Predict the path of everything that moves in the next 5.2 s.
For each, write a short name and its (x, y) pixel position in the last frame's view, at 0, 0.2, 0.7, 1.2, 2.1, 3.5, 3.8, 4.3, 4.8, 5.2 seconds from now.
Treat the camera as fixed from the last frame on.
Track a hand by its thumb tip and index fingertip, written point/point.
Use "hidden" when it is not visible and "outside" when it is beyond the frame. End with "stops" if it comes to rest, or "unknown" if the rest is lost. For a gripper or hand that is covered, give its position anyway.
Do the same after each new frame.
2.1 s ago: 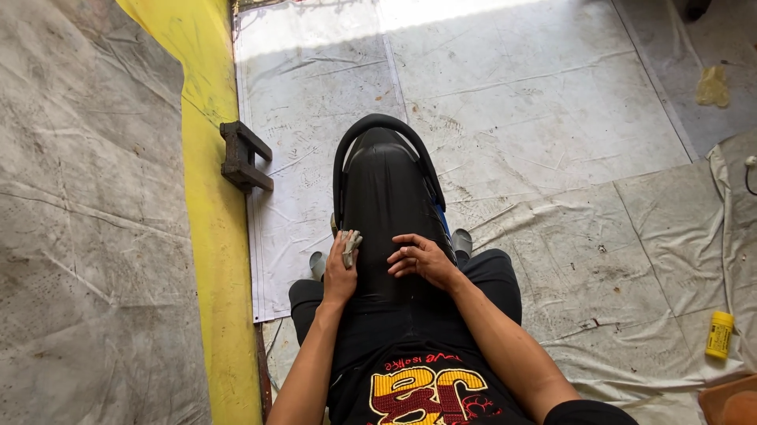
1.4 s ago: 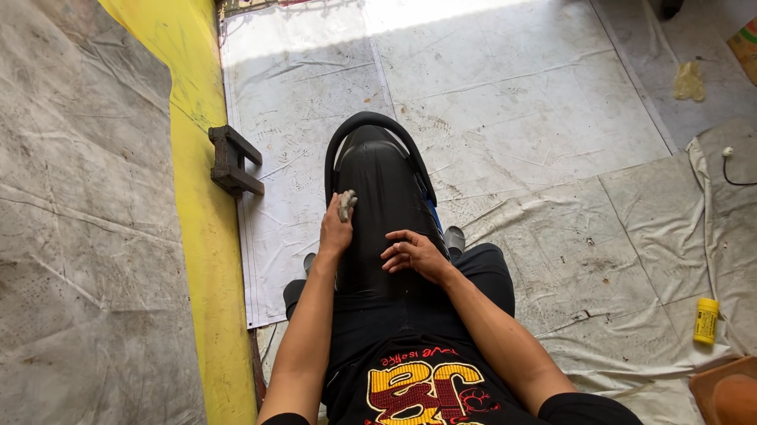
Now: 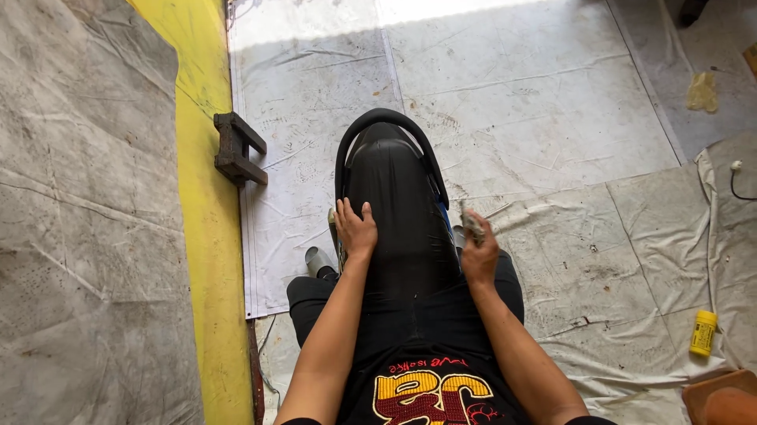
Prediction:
small grey-beige wiping cloth: (472, 226) (433, 232) (404, 189) (370, 147) (371, 147) (389, 156) (387, 151) (393, 163) (422, 216) (435, 256)
left hand: (367, 202)/(345, 197) (368, 204)/(341, 195) (360, 191)/(346, 198) (363, 189)/(352, 196) (361, 190)/(351, 194) (358, 196)/(350, 200) (359, 197)/(350, 201) (357, 197)/(350, 201) (350, 192)/(344, 197) (345, 195)/(346, 198)
right hand: (470, 227)/(473, 216) (428, 237)/(428, 219) (411, 190)/(397, 174) (369, 148)/(364, 138) (369, 156)/(362, 146) (386, 156)/(385, 145) (381, 152)/(383, 143) (393, 160)/(392, 150) (430, 220)/(426, 201) (444, 261)/(440, 240)

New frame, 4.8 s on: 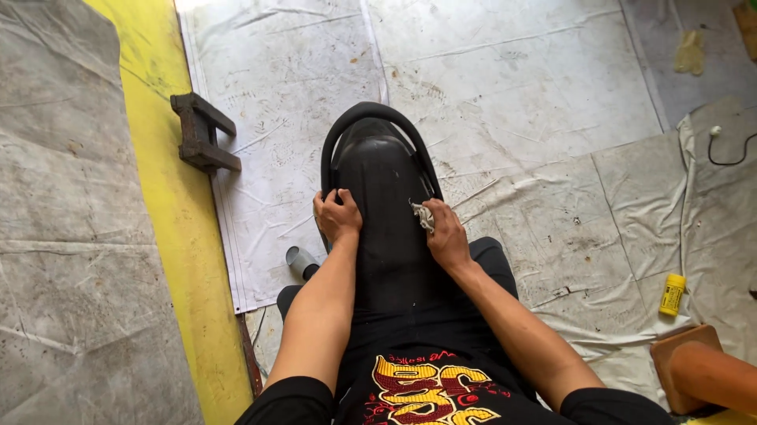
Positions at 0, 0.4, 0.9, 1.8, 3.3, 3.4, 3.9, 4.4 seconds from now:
small grey-beige wiping cloth: (423, 217) (437, 259) (467, 243) (347, 227) (382, 231) (383, 235) (376, 238) (348, 241)
left hand: (342, 188)/(335, 191) (337, 191)/(337, 192) (345, 228)/(328, 215) (335, 226)/(326, 210) (395, 236)/(372, 212) (394, 238)/(374, 216) (372, 240)/(362, 226) (342, 231)/(326, 232)
right hand: (431, 221)/(427, 201) (446, 264)/(442, 243) (470, 246)/(466, 233) (395, 226)/(402, 196) (405, 233)/(402, 214) (406, 233)/(403, 215) (408, 231)/(403, 216) (403, 247)/(398, 230)

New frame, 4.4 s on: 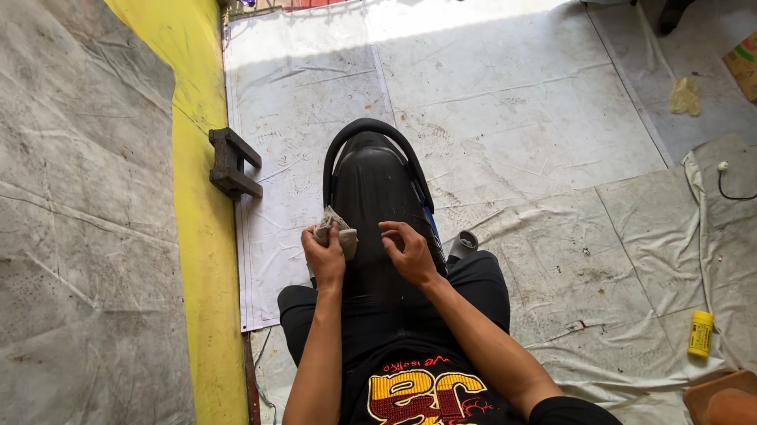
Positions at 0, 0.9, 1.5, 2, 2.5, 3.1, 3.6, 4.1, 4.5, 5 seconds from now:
small grey-beige wiping cloth: (338, 234) (389, 243) (465, 225) (421, 178) (376, 167) (331, 175) (355, 147) (377, 154) (393, 192) (384, 238)
left hand: (333, 222)/(320, 225) (390, 246)/(388, 238) (360, 207)/(342, 201) (363, 208)/(343, 196) (363, 205)/(342, 191) (369, 201)/(342, 193) (365, 207)/(346, 192) (367, 204)/(347, 191) (364, 208)/(345, 197) (361, 205)/(342, 196)
right hand: (387, 238)/(383, 225) (377, 257)/(379, 232) (457, 221)/(461, 219) (413, 175)/(419, 161) (381, 156)/(382, 158) (330, 181)/(324, 171) (353, 149)/(350, 138) (381, 145)/(382, 141) (394, 214)/(378, 196) (380, 243)/(376, 232)

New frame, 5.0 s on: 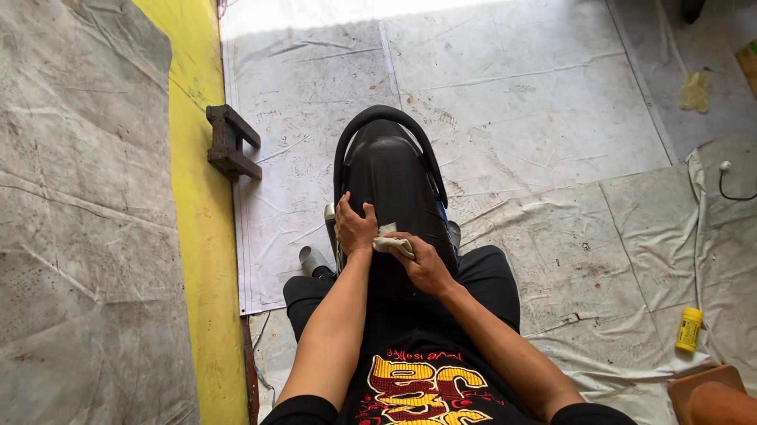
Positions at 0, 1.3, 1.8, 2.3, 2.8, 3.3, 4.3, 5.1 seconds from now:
small grey-beige wiping cloth: (394, 244) (369, 271) (385, 257) (414, 246) (445, 232) (377, 258) (408, 184) (350, 144)
left hand: (366, 204)/(346, 193) (350, 268)/(349, 269) (395, 269)/(359, 242) (439, 287)/(402, 232) (424, 224)/(422, 204) (375, 253)/(353, 238) (382, 196)/(369, 172) (384, 194)/(368, 169)
right hand: (389, 249)/(385, 237) (382, 265)/(388, 254) (392, 254)/(401, 245) (432, 242)/(439, 238) (453, 222)/(448, 209) (377, 258)/(378, 254) (388, 194)/(407, 171) (344, 152)/(347, 135)

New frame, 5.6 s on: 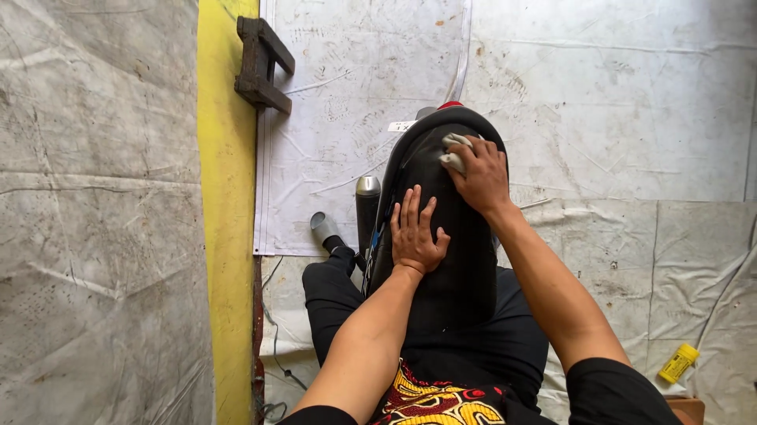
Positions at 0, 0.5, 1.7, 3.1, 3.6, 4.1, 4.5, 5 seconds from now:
small grey-beige wiping cloth: (455, 151) (487, 250) (495, 277) (525, 287) (491, 283) (464, 295) (508, 276) (487, 297)
left hand: (440, 231)/(433, 198) (437, 236)/(432, 207) (422, 252)/(420, 224) (410, 250)/(386, 229) stops
right hand: (442, 165)/(449, 149) (476, 262)/(486, 241) (492, 284)/(496, 271) (519, 284)/(536, 269) (483, 288)/(483, 273) (480, 297)/(479, 280) (500, 279)/(505, 260) (480, 303)/(480, 287)

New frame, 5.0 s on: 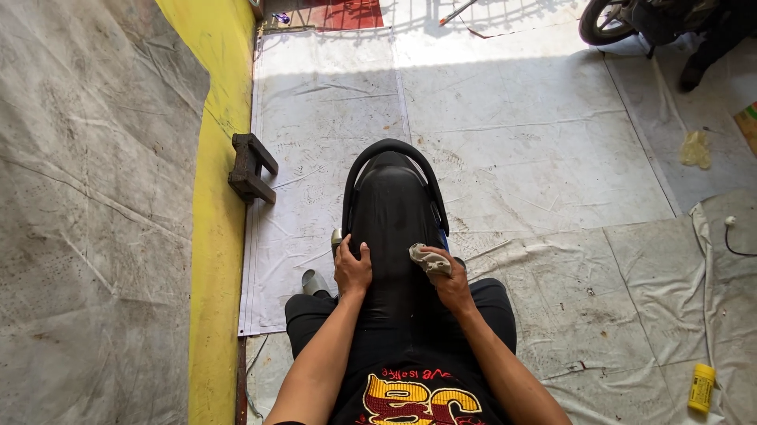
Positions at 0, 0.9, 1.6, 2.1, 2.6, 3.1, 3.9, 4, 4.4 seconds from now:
small grey-beige wiping cloth: (431, 261) (433, 245) (434, 247) (437, 254) (398, 259) (312, 282) (357, 231) (358, 216) (383, 183)
left hand: (365, 243)/(347, 235) (361, 242)/(344, 235) (362, 241)/(345, 235) (359, 245)/(343, 240) (374, 266)/(381, 254) (312, 276)/(310, 272) (362, 231)/(355, 219) (364, 216)/(356, 204) (387, 188)/(388, 174)
right hand: (428, 269)/(421, 251) (431, 253)/(424, 236) (430, 255)/(426, 239) (446, 244)/(443, 237) (392, 268)/(393, 240) (391, 265)/(397, 236) (378, 235)/(384, 206) (377, 222)/(380, 196) (394, 194)/(398, 177)

